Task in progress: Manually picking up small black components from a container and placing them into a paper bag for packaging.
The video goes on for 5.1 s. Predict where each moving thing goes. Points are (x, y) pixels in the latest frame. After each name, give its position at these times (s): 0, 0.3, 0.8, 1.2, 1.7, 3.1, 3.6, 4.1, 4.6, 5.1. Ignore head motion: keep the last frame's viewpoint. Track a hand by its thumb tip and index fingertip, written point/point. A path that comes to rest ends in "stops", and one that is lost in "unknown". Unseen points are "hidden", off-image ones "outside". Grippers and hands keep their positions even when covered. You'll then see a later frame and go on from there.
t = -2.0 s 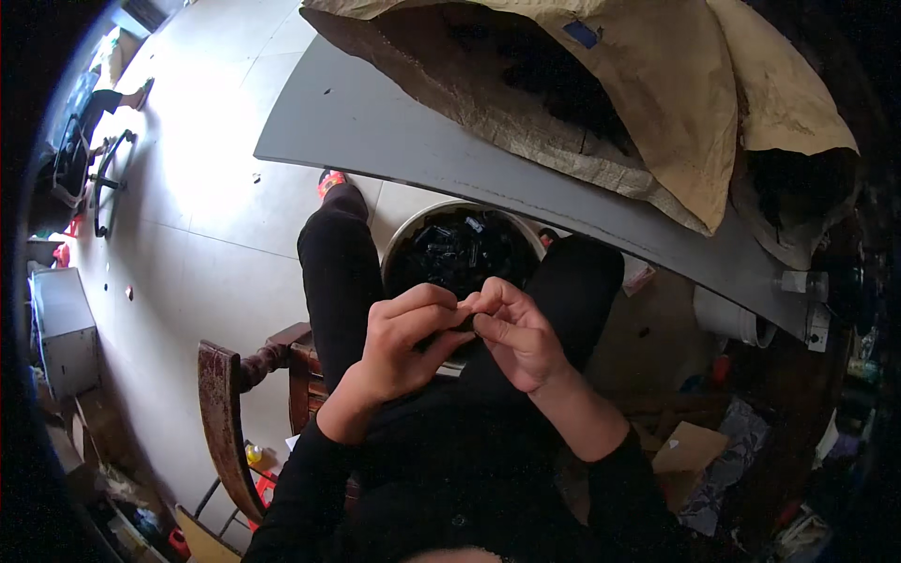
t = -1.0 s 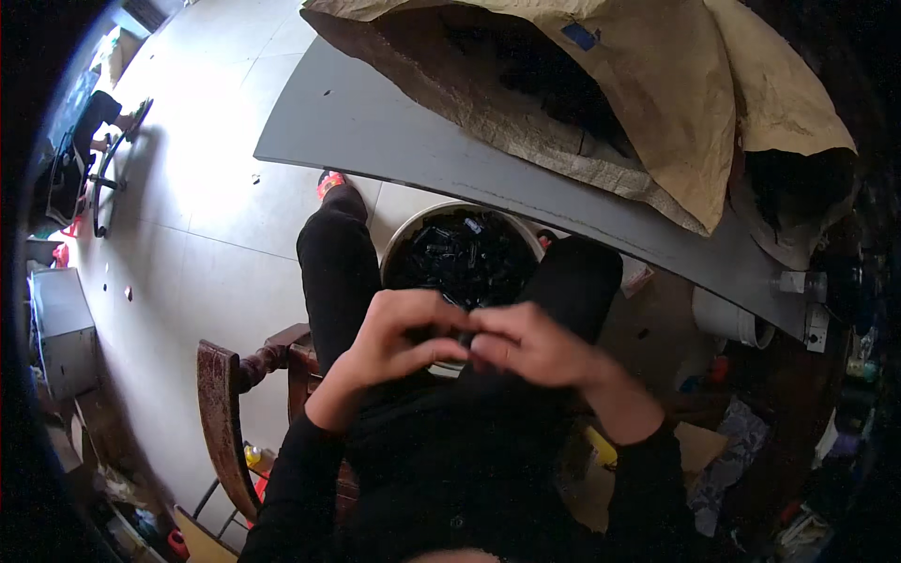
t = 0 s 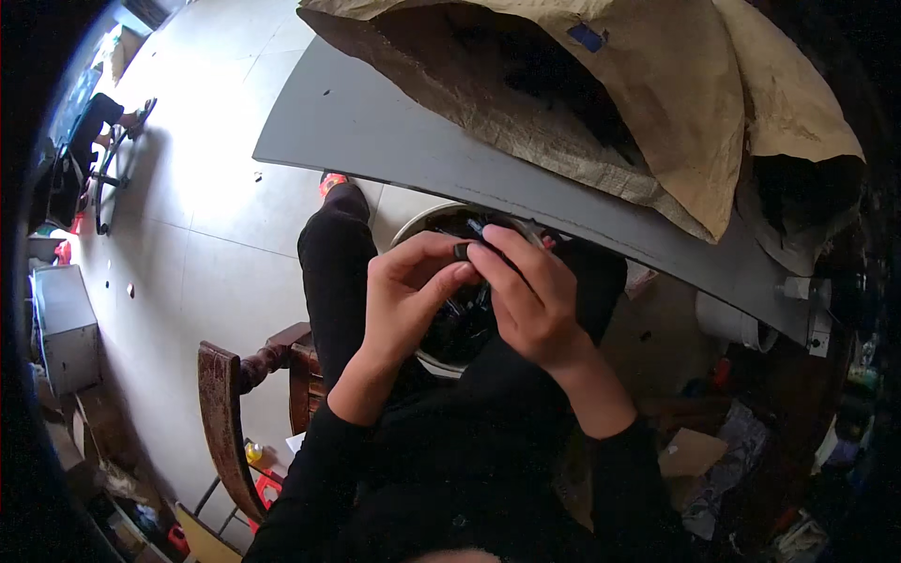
small black plastic component: (466, 252) (483, 297) (478, 319) (477, 343) (474, 342) hidden hidden hidden hidden hidden
small black plastic component: hidden hidden hidden hidden hidden (622, 137) (582, 157) (496, 227) (483, 300) (486, 322)
left hand: (470, 271)/(469, 245) (472, 315)/(469, 281) (470, 327)/(486, 293) (470, 360)/(472, 323) (477, 365)/(460, 336) (440, 292)/(449, 300) (472, 271)/(470, 247) (466, 271)/(458, 249) (462, 311)/(464, 287) (476, 337)/(482, 304)
right hand: (496, 271)/(481, 249) (527, 304)/(502, 273) (487, 309)/(493, 294) (485, 313)/(467, 318) (493, 320)/(464, 328) (624, 144)/(630, 127) (582, 181)/(592, 146) (488, 292)/(490, 246) (572, 337)/(504, 288) (507, 321)/(505, 303)

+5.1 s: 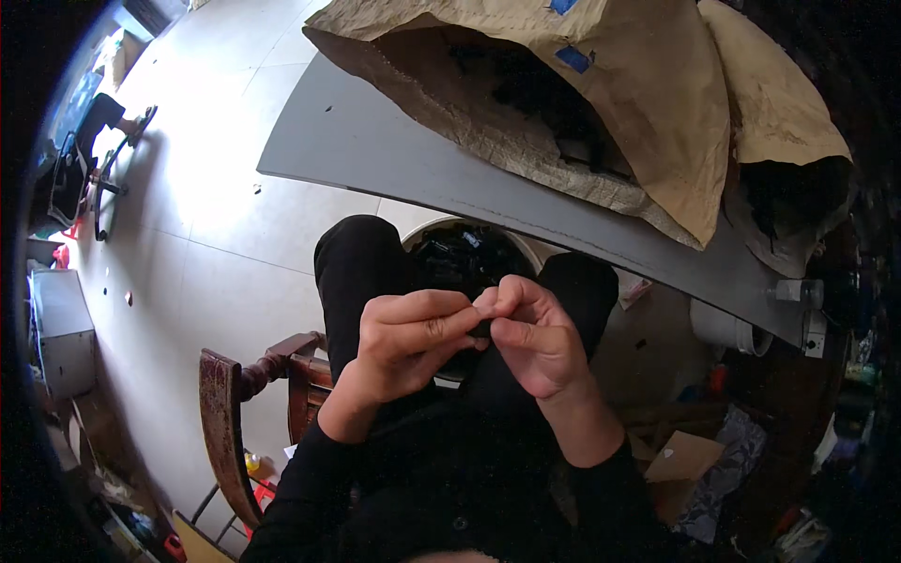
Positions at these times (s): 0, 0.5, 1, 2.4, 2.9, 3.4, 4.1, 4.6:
small black plastic component: (481, 328) (476, 325) (463, 380) hidden hidden hidden hidden hidden
small black plastic component: hidden hidden hidden (474, 302) (472, 321) (475, 315) (456, 362) hidden
left hand: (472, 343)/(478, 311) (477, 350)/(465, 313) (456, 393)/(461, 375) (474, 321)/(474, 288) (469, 336)/(467, 311) (467, 345)/(455, 310) (457, 378)/(452, 350) (419, 300)/(426, 315)
right hand: (502, 327)/(500, 310) (515, 308)/(486, 307) (469, 393)/(450, 376) (512, 306)/(499, 286) (483, 318)/(491, 312) (523, 299)/(473, 304) (465, 370)/(456, 363) (574, 149)/(576, 152)

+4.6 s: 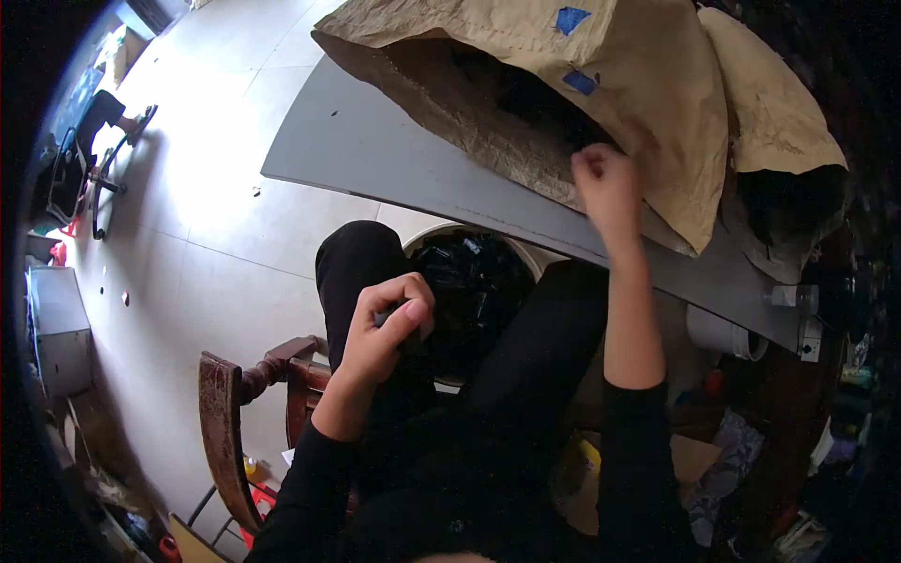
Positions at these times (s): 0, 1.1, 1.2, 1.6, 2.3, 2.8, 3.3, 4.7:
small black plastic component: hidden (466, 373) (464, 371) (476, 292) (480, 312) (482, 317) hidden hidden
left hand: (423, 305)/(429, 320) (458, 389)/(472, 361) (456, 384)/(467, 360) (480, 318)/(471, 286) (471, 331)/(488, 292) (473, 330)/(488, 306) (470, 321)/(472, 289) (465, 329)/(469, 293)
right hand: (574, 157)/(576, 160) (473, 384)/(460, 380) (470, 383)/(459, 377) (491, 305)/(493, 269) (486, 325)/(490, 305) (494, 314)/(501, 312) (577, 153)/(568, 127) (481, 330)/(481, 305)

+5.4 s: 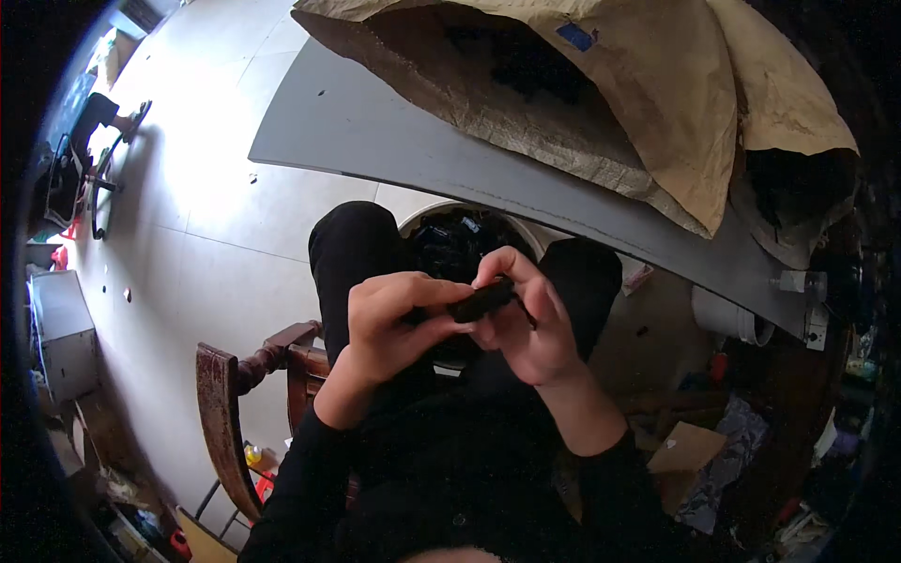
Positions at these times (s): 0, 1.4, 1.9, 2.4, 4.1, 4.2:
small black plastic component: hidden hidden (573, 109) (508, 196) hidden hidden
left hand: (468, 322)/(461, 288) (414, 281)/(418, 304) (435, 278)/(441, 286) (457, 260)/(459, 226) (469, 409)/(471, 384) (470, 413)/(473, 387)
right hand: (543, 274)/(485, 288) (568, 104)/(578, 88) (557, 104)/(565, 92) (557, 196)/(555, 179) (480, 380)/(468, 383) (478, 387)/(469, 390)

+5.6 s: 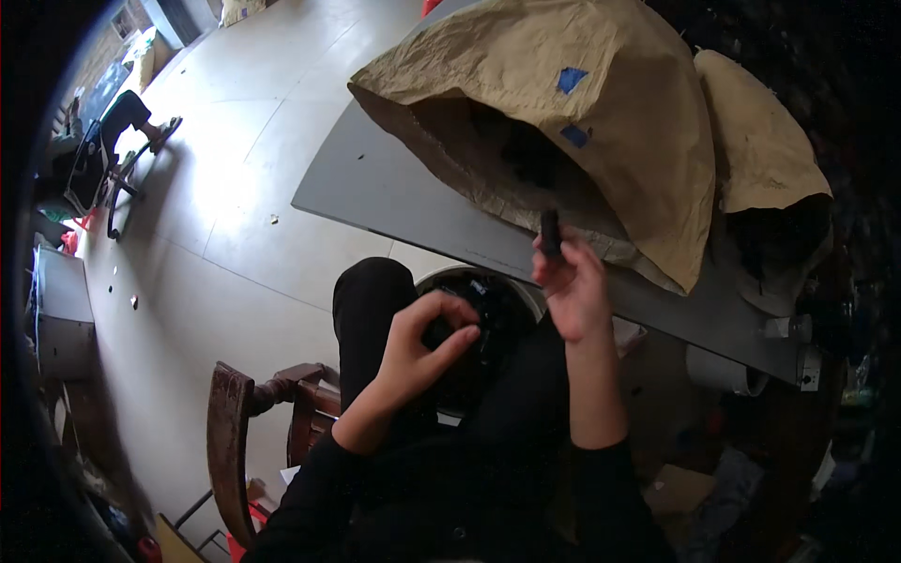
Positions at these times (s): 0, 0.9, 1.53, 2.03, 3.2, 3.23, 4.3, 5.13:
small black plastic component: (550, 234) (493, 321) (494, 340) (491, 335) (471, 365) (470, 350) hidden hidden
small black plastic component: hidden hidden hidden hidden hidden hidden (476, 332) (480, 352)
left hand: (479, 335)/(470, 327) (476, 324)/(477, 307) (475, 344)/(481, 319) (483, 348)/(491, 319) (474, 379)/(473, 352) (470, 372)/(468, 347) (458, 341)/(456, 319) (481, 368)/(484, 328)
right hand: (568, 243)/(557, 227) (524, 331)/(511, 300) (525, 356)/(500, 326) (506, 329)/(507, 324) (477, 376)/(473, 372) (480, 343)/(476, 335) (531, 334)/(490, 312) (495, 331)/(486, 338)

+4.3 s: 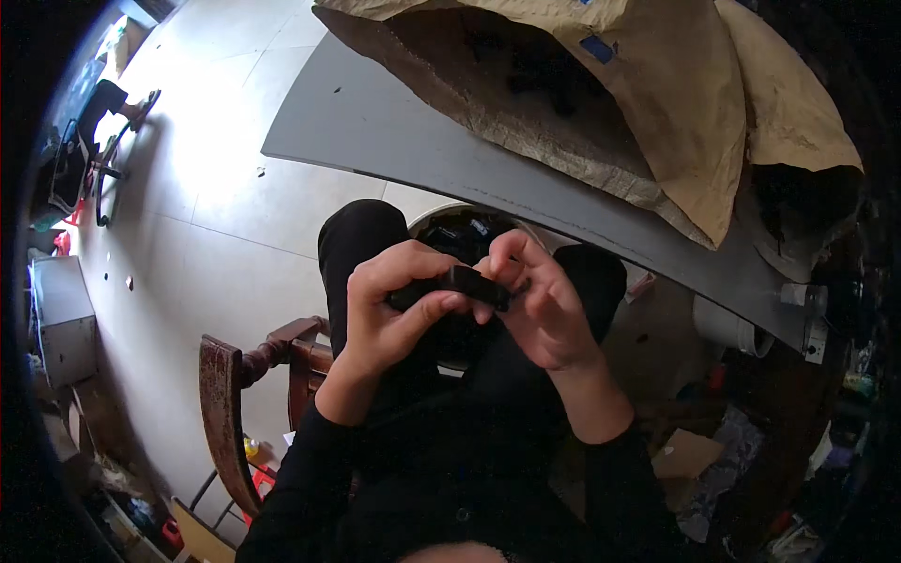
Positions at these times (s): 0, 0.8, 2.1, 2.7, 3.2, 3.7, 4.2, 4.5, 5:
small black plastic component: (479, 287) (483, 310) (433, 306) hidden hidden hidden hidden hidden hidden
small black plastic component: hidden hidden hidden (504, 237) (489, 298) (492, 290) (487, 309) (479, 358) (468, 316)
left hand: (458, 298)/(454, 271) (485, 328)/(488, 281) (412, 291)/(439, 287) (482, 266)/(475, 229) (477, 316)/(487, 279) (486, 315)/(495, 270) (489, 333)/(476, 290) (471, 373)/(473, 339) (468, 332)/(470, 306)
right hand: (548, 293)/(495, 262) (501, 284)/(491, 292) (558, 104)/(569, 95) (538, 214)/(512, 221) (499, 322)/(497, 292) (516, 285)/(503, 279) (518, 285)/(497, 299) (496, 345)/(476, 345) (487, 299)/(480, 282)

